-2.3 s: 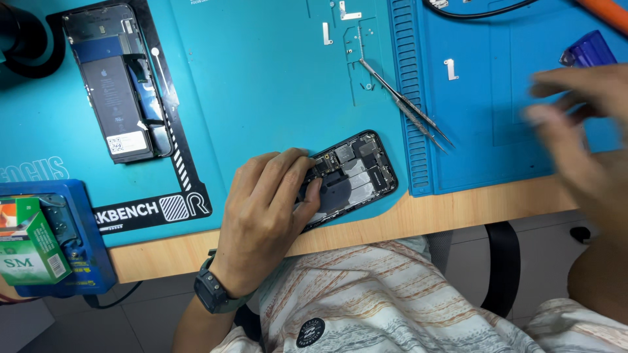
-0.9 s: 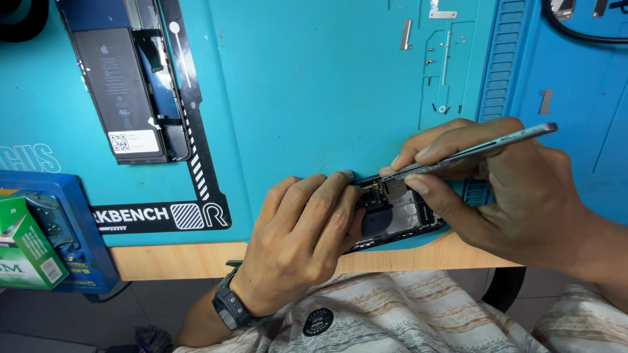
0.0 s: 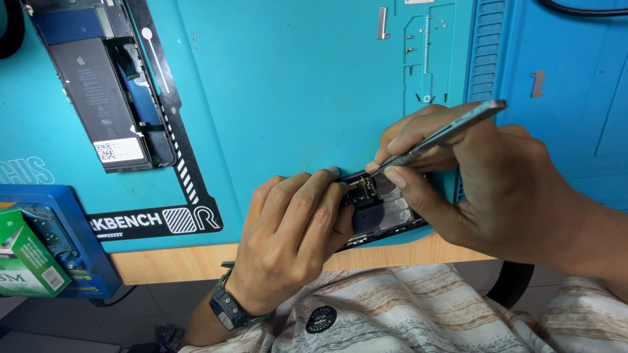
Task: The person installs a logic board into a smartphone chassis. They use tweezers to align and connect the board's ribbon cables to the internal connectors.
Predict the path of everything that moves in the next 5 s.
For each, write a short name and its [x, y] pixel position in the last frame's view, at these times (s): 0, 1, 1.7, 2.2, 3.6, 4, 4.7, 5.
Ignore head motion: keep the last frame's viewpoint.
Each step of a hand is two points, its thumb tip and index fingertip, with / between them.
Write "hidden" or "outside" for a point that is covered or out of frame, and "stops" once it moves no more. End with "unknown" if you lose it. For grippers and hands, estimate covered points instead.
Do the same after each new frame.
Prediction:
metal tweezers: [434, 140] [430, 128] [447, 130] [443, 136] [570, 172] [582, 175] [450, 191] [446, 189]
open smartphone chassis with logic board: [357, 207] [358, 206] [353, 210] [335, 216] [332, 229] [338, 228] stops
left hand: [352, 205]/[339, 185] [352, 205]/[340, 187] [344, 199]/[348, 196] [336, 202]/[338, 207] [316, 204]/[324, 218] [320, 204]/[324, 220] [325, 200]/[325, 219] [324, 201]/[326, 218]
right hand: [399, 182]/[388, 148] [398, 173]/[395, 136] [405, 166]/[414, 134] [403, 165]/[422, 132] [596, 196]/[607, 154] [583, 184]/[600, 165] [451, 189]/[449, 175] [446, 187]/[441, 170]

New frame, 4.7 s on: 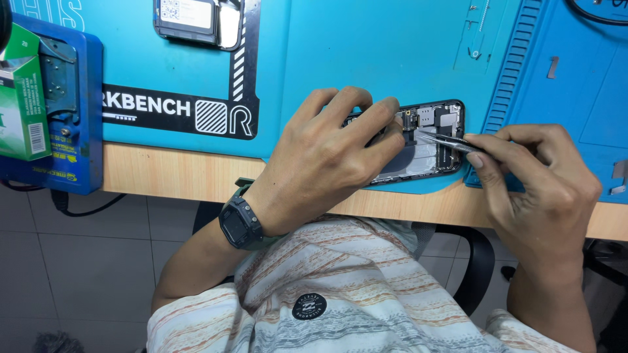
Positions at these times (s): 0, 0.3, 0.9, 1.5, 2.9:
metal tweezers: [473, 148] [470, 146] [467, 141] [468, 143] [560, 166]
left hand: [386, 113]/[380, 133] [384, 115]/[381, 133] [383, 114]/[382, 130] [383, 118]/[387, 122] [426, 190]/[395, 125]
right hand: [471, 150]/[473, 135] [467, 148]/[468, 130] [467, 138]/[467, 126] [472, 145]/[472, 129] [588, 154]/[588, 139]

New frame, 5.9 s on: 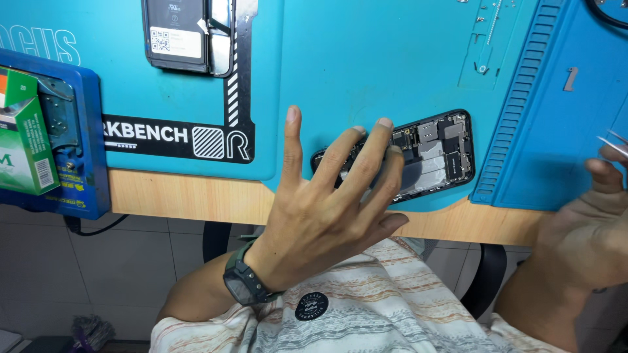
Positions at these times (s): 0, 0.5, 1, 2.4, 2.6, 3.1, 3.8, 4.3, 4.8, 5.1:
metal tweezers: [615, 144] [530, 113] [516, 119] [514, 124] [512, 123] [511, 123] [512, 144] [504, 153] [504, 161] [504, 161]
left hand: [415, 203]/[395, 159] [430, 203]/[413, 146] [426, 192]/[405, 144] [424, 189]/[406, 142] [424, 188]/[405, 141] [421, 189]/[405, 141] [422, 190]/[413, 142] [425, 172]/[420, 138] [431, 174]/[421, 137] [426, 172]/[421, 137]
right hand: outside [491, 126]/[511, 105] [477, 126]/[491, 112] [471, 128]/[486, 119] [471, 126]/[477, 120] [473, 125]/[485, 115] [497, 139]/[493, 148] [480, 159]/[505, 155] [464, 158]/[494, 156] [465, 157]/[480, 153]

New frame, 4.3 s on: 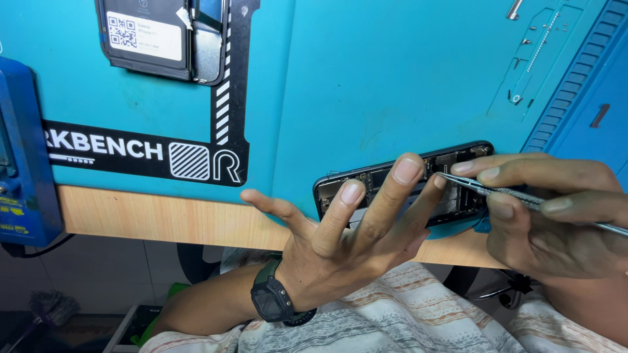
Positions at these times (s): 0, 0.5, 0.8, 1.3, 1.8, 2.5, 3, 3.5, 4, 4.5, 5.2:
metal tweezers: [535, 202] [531, 210] [530, 207] [529, 205] [529, 205] [529, 205] [530, 201] [534, 209] [535, 210] [525, 232] [527, 233]
left hand: [438, 203]/[446, 177] [444, 206]/[447, 177] [440, 203]/[447, 176] [439, 203]/[446, 176] [442, 205]/[446, 176] [442, 226]/[430, 176] [441, 227]/[430, 177] [444, 234]/[431, 181] [444, 230]/[431, 177] [444, 234]/[431, 179] [445, 236]/[433, 181]
right hand: [502, 200]/[539, 208] [486, 197]/[521, 202] [486, 194]/[503, 192] [486, 194]/[502, 190] [487, 192]/[503, 201] [485, 191]/[486, 191] [486, 193]/[494, 181] [498, 202]/[515, 200] [487, 198]/[501, 187] [473, 210]/[467, 185] [473, 209]/[468, 181]

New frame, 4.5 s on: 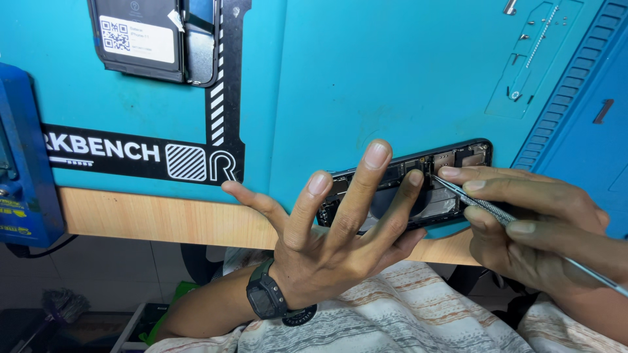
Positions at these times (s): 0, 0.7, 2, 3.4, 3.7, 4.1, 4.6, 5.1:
metal tweezers: [525, 231] [527, 232] [529, 218] [621, 114] [580, 175] [516, 274] [452, 277] [449, 277]
open smartphone chassis with logic board: [404, 188] [406, 189] [407, 189] [417, 208] [424, 209] [422, 205] [410, 197] [410, 197]
left hand: [441, 233]/[427, 178] [442, 235]/[429, 180] [439, 233]/[429, 178] [391, 259]/[379, 203] [379, 262]/[368, 205] [373, 267]/[367, 201] [374, 260]/[357, 194] [371, 261]/[357, 194]
right hand: [471, 208]/[466, 183] [471, 208]/[467, 180] [476, 198]/[467, 191] [609, 133]/[618, 101] unknown

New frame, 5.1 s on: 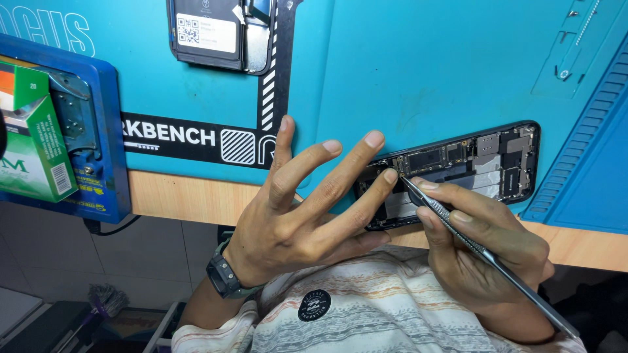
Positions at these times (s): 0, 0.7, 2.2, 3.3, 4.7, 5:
metal tweezers: [488, 257] [487, 247] [480, 255] [479, 257] [469, 264] [470, 264]
right hand: [425, 216]/[453, 212] [425, 208]/[456, 205] [421, 216]/[459, 215] [421, 212]/[450, 212] [416, 222]/[438, 217] [416, 220]/[436, 215]

